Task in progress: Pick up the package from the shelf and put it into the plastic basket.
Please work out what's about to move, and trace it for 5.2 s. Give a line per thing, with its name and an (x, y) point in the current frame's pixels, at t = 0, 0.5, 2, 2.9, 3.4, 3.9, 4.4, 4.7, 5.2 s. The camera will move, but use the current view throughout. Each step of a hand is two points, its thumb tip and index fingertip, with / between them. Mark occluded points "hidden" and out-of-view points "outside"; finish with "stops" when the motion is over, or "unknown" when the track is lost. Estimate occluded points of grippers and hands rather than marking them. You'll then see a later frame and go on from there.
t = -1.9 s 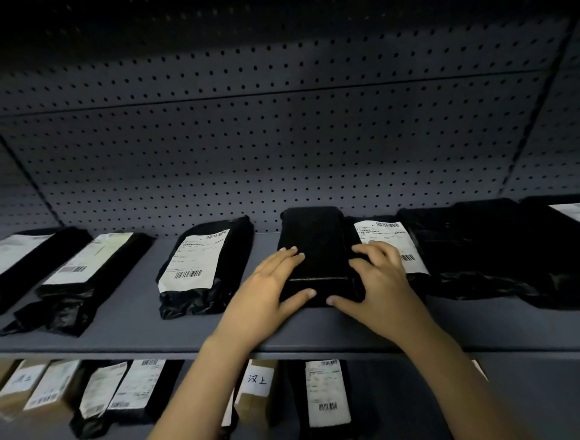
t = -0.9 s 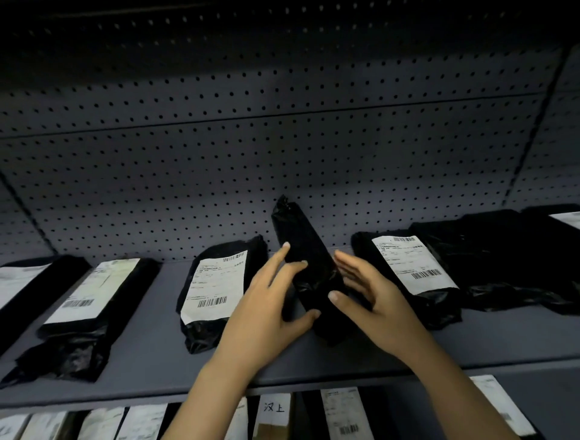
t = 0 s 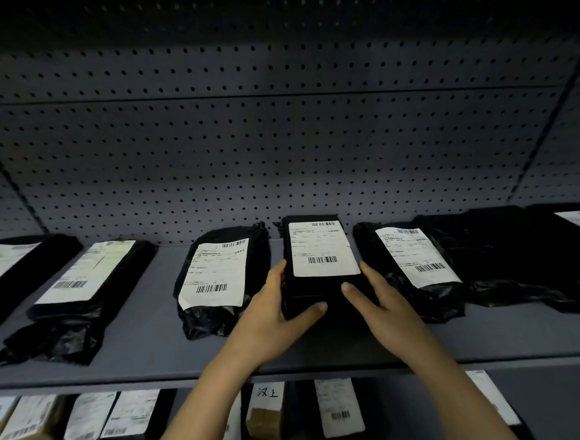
wide black-wrapped box with white label: (319, 259) (327, 235) (317, 254) (308, 265) stops
crumpled black mailer with white label: (414, 266) (414, 266) (414, 266) (414, 266) (414, 266) (416, 267) (416, 265) (422, 257) (445, 201)
left hand: (321, 304)/(301, 264) (319, 291)/(298, 239) (310, 290)/(293, 256) (401, 309)/(399, 281) (441, 280)/(406, 256) (422, 275)/(378, 251) (429, 271)/(397, 250) (420, 265)/(395, 236) (441, 234)/(411, 191)
right hand: (344, 283)/(350, 255) (346, 288)/(357, 245) (337, 281)/(344, 255) (456, 313)/(464, 284) (480, 284)/(479, 262) (470, 283)/(466, 264) (467, 284)/(462, 268) (471, 270)/(466, 250) (484, 234)/(529, 178)

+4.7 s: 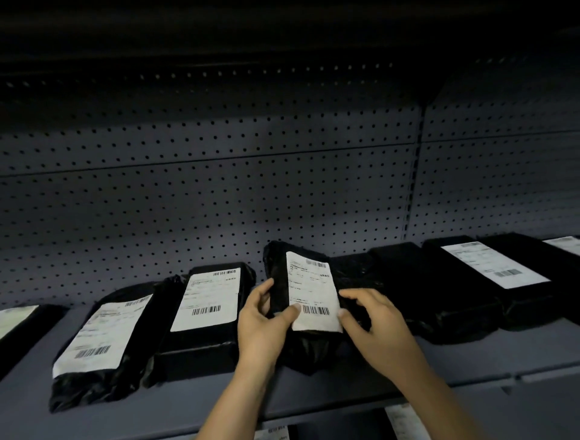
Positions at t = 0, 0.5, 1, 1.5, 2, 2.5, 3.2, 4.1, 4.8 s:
crumpled black mailer with white label: (308, 299) (292, 250) (289, 232) (292, 291) (294, 315) stops
black package with handwriting on label: (358, 275) (358, 275) (358, 275) (358, 275) (358, 275) (358, 275) (358, 275) (364, 289) (332, 293)
left hand: (299, 309)/(279, 282) (276, 282)/(255, 244) (271, 276)/(248, 234) (280, 294)/(265, 262) (282, 320)/(282, 298) (325, 320)/(325, 299) (376, 321)/(374, 294) (372, 300)/(370, 299) (319, 310)/(314, 296)
right hand: (340, 310)/(337, 291) (314, 279)/(339, 228) (314, 274)/(336, 218) (313, 291)/(320, 259) (310, 319)/(310, 295) (385, 329)/(383, 305) (406, 329)/(406, 301) (391, 300)/(384, 281) (338, 318)/(343, 287)

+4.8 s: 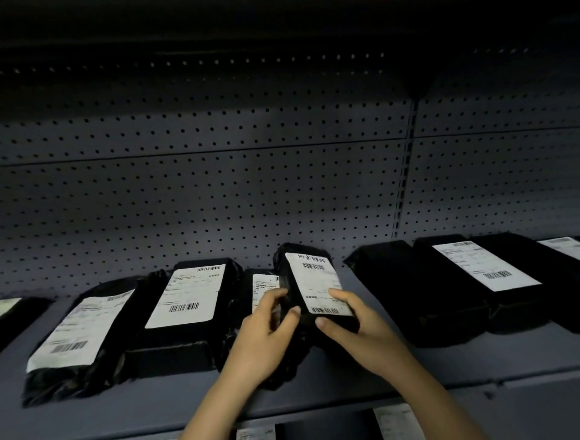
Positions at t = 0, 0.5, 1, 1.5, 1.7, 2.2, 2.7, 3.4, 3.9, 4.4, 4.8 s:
black package with handwriting on label: (314, 292) (324, 241) (315, 256) (320, 295) (336, 255) (360, 247) (337, 227) (346, 245) (516, 369) hidden hidden
left hand: (298, 310)/(294, 296) (295, 305)/(290, 271) (295, 272)/(283, 248) (318, 264)/(326, 225) (298, 233)/(273, 181) (328, 299)/(318, 256) (312, 277)/(300, 239) (327, 309)/(313, 253) (466, 439)/(454, 345) outside unknown
right hand: (317, 319)/(325, 286) (348, 296)/(360, 252) (347, 294)/(357, 260) (334, 293)/(331, 244) (362, 263)/(369, 227) (382, 239)/(378, 232) (356, 302)/(371, 241) (368, 319)/(385, 255) outside unknown

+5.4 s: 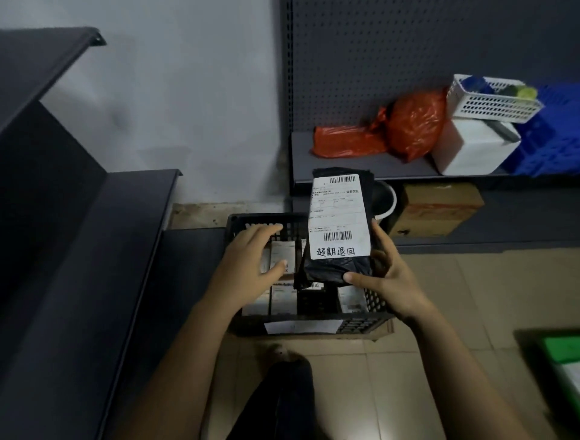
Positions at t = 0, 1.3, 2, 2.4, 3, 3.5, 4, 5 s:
black package with handwriting on label: (339, 225) (275, 285) (265, 300) (264, 294) (257, 299) (257, 299) hidden hidden
left hand: (284, 259)/(282, 222) (267, 295)/(251, 271) (260, 318)/(250, 294) (255, 296)/(252, 286) (212, 272)/(207, 265) outside unknown
right hand: (346, 281)/(368, 222) (300, 288)/(304, 273) (287, 299)/(294, 286) (284, 292)/(286, 276) (238, 257)/(230, 246) outside unknown

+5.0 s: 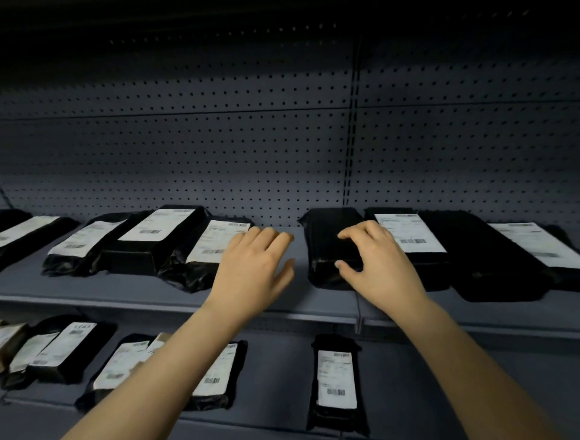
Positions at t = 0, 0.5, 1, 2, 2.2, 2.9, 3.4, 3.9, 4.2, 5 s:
black-wrapped box with flared corners: (331, 245) (338, 243) (324, 237) (275, 233) (286, 241) (294, 230) (296, 166) (297, 167) (293, 192) (289, 242)
left hand: (287, 261)/(282, 244) (334, 270)/(325, 244) (310, 271)/(301, 246) (263, 261)/(255, 224) (272, 271)/(261, 243) (274, 262)/(270, 228) (265, 238)/(250, 190) (265, 238)/(250, 190) (266, 242)/(256, 198) (267, 252)/(264, 228)
right hand: (337, 259)/(339, 233) (352, 272)/(365, 228) (333, 261)/(343, 215) (270, 261)/(285, 233) (283, 267)/(293, 236) (298, 250)/(307, 226) (299, 237)/(315, 194) (299, 237)/(315, 194) (296, 239)/(309, 202) (298, 251)/(304, 232)

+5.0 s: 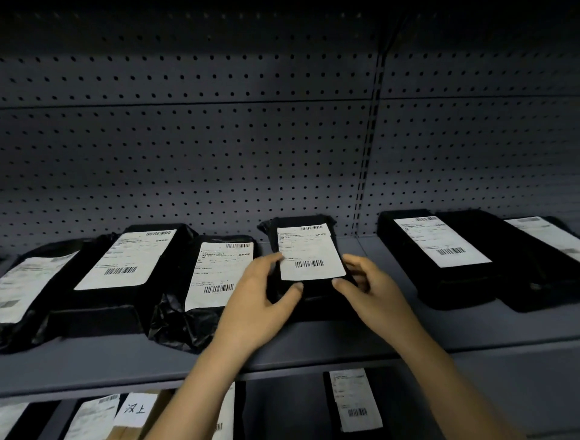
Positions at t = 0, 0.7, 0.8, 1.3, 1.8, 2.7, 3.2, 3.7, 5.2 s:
narrow black-wrapped box with white label: (438, 256) (438, 256) (438, 256) (445, 254) (436, 254) (451, 151) (444, 196) (413, 257) (456, 260)
left hand: (298, 287)/(286, 253) (411, 294)/(413, 265) (426, 294)/(429, 265) (459, 269)/(429, 245) (436, 270)/(423, 254) (439, 235)/(401, 186) (451, 254)/(409, 208) (404, 279)/(389, 252) outside/(541, 259)
right hand: (335, 279)/(336, 254) (465, 317)/(469, 291) (482, 317)/(487, 290) (484, 268)/(484, 250) (462, 265)/(458, 258) (464, 241)/(490, 189) (459, 254)/(476, 206) (430, 278)/(431, 251) outside

